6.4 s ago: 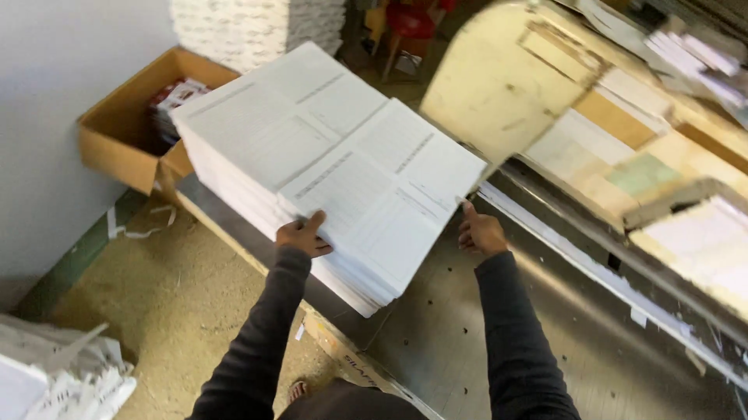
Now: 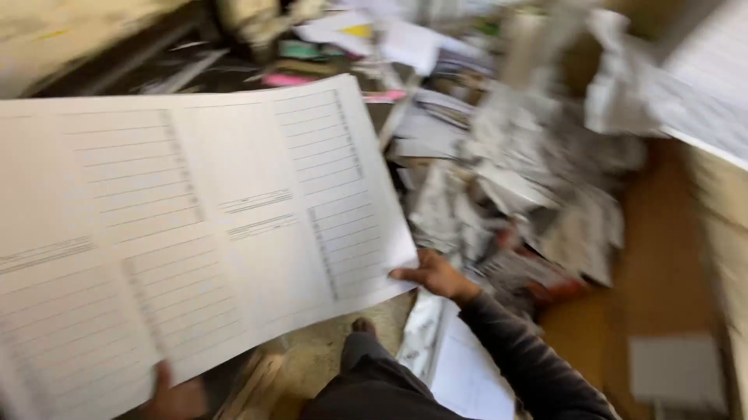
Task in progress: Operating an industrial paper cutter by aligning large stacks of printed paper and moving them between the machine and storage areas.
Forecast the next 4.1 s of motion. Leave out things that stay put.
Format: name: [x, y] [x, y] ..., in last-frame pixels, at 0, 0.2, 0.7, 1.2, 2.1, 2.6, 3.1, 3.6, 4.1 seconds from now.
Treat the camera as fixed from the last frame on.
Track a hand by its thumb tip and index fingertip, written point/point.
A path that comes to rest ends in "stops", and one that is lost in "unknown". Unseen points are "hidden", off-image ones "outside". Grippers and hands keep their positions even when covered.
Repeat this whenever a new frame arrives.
batch of large printed form sheets: [187, 239] [209, 288] [226, 240] [221, 244] [252, 252] [178, 138] [196, 156] [229, 172] [220, 170]
left hand: [180, 390]/[170, 373] [225, 373]/[234, 381] [207, 376]/[228, 395] [210, 365]/[201, 402] [174, 340]/[153, 381] [87, 313]/[88, 340] [113, 306]/[18, 360] [83, 302]/[38, 335] [92, 290]/[42, 311]
right hand: [390, 273]/[393, 277] [328, 224]/[334, 231] [317, 173]/[329, 172] [311, 179]/[322, 178] [257, 157]/[269, 159] [255, 72]/[255, 59] [276, 89]/[277, 65] [261, 83]/[274, 70] [311, 84]/[283, 89]

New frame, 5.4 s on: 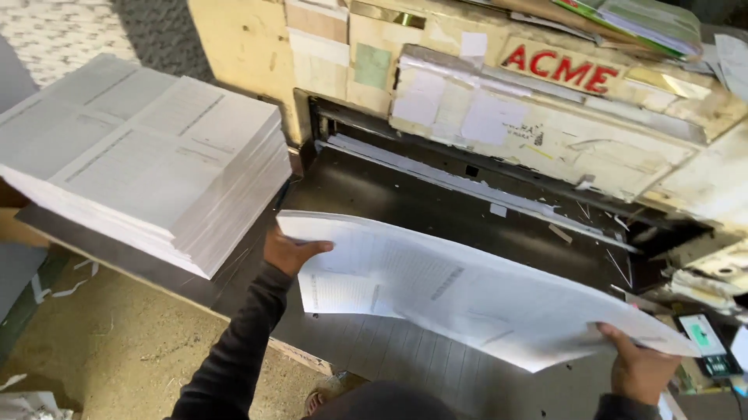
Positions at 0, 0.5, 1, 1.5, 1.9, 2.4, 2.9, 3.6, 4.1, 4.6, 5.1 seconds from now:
batch of large printed form sheets: [462, 292] [441, 282] [403, 284] [398, 287] [399, 277] [400, 280] [398, 284] [396, 301] [386, 366] [397, 335] [374, 210]
left hand: [333, 242]/[318, 221] [325, 259]/[303, 233] [323, 224]/[301, 226] [330, 251]/[313, 234] [330, 246]/[318, 232] [325, 245]/[319, 232] [323, 246]/[319, 231] [299, 276]/[297, 258] [292, 386]/[294, 378] [304, 372]/[307, 362] [323, 249]/[318, 255]
right hand: [603, 323]/[623, 310] [558, 331]/[590, 320] [492, 264]/[508, 277] [487, 277]/[479, 276] [344, 233]/[368, 219] [478, 239]/[501, 230] [381, 278]/[405, 257] [398, 410]/[386, 411] outside outside/[461, 402] [417, 240]/[436, 245]

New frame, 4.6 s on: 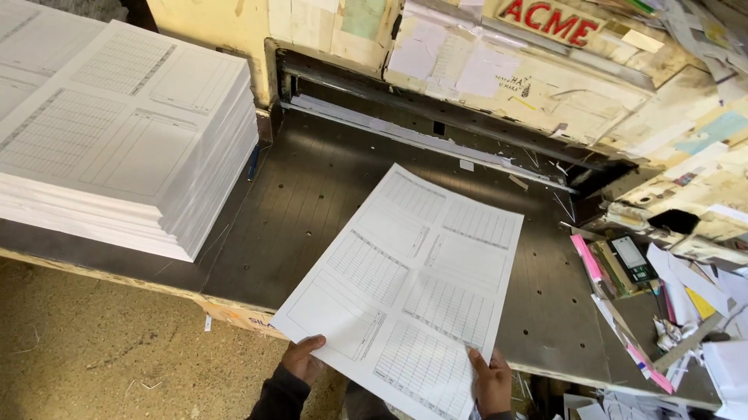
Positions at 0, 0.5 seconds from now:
batch of large printed form sheets: [411, 286] [361, 173]
left hand: [324, 336]/[324, 327] [314, 217]/[306, 224]
right hand: [472, 348]/[476, 332] [410, 198]/[423, 202]

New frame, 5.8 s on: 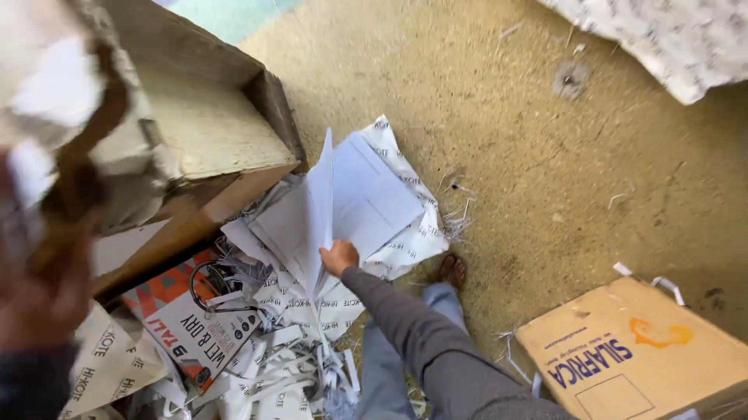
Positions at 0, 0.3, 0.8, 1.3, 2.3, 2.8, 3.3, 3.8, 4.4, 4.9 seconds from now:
batch of large printed form sheets: [320, 216] [314, 272] outside outside outside outside outside outside outside outside
left hand: [90, 225]/[7, 168] outside [407, 365]/[414, 349] outside outside outside outside outside outside outside
right hand: [319, 247]/[330, 256] [304, 302]/[328, 297] outside outside outside outside outside outside outside outside

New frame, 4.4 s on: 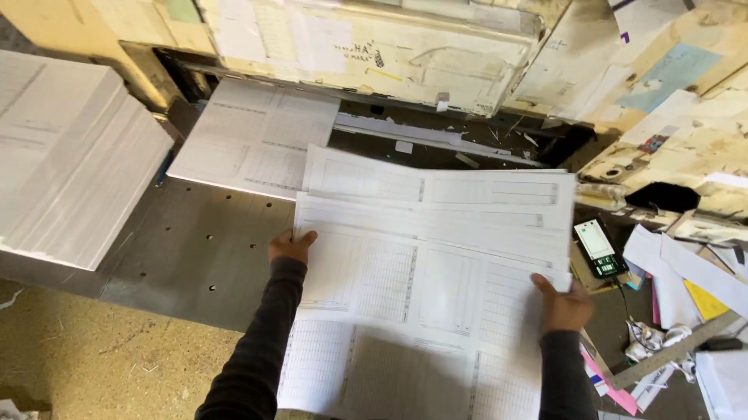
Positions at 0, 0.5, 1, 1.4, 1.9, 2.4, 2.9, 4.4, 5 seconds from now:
batch of large printed form sheets: [423, 297] [457, 242] [452, 289] [447, 289] [456, 283] [471, 285] [425, 277] [416, 299] [438, 262]
left hand: [314, 235]/[300, 235] [265, 240]/[248, 219] [290, 242]/[265, 236] [296, 236]/[271, 226] [314, 233]/[303, 224] [388, 176]/[376, 169] [441, 225]/[422, 230] [349, 316]/[325, 309] [322, 333]/[316, 317]
right hand: [522, 271]/[543, 281] [647, 309]/[680, 301] [629, 307]/[660, 304] [636, 321]/[659, 323] [614, 325]/[639, 345] [586, 376]/[598, 368] [469, 358]/[476, 372] [491, 329]/[494, 332] [547, 338]/[554, 326]

